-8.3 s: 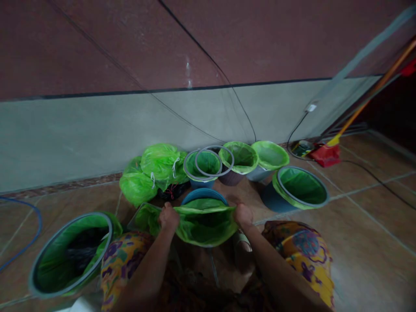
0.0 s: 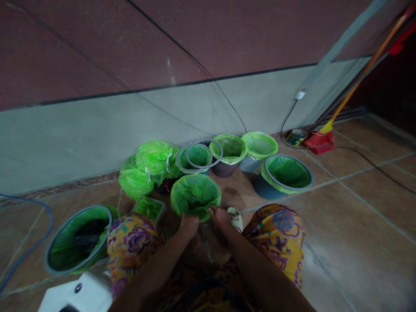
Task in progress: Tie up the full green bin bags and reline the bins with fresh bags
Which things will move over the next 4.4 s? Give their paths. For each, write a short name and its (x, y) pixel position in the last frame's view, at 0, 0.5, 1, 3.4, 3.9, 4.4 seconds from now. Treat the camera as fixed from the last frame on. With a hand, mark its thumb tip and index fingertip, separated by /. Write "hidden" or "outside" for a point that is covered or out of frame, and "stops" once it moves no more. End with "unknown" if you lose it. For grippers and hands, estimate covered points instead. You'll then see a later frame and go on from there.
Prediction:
left hand: (196, 222)/(199, 223) (192, 222)/(197, 208) (200, 222)/(202, 219) (197, 222)/(198, 222) (184, 216)/(186, 218) (200, 220)/(202, 218)
right hand: (210, 209)/(210, 209) (223, 203)/(222, 204) (211, 204)/(210, 204) (213, 205)/(211, 202) (205, 213)/(204, 209) (219, 208)/(219, 207)

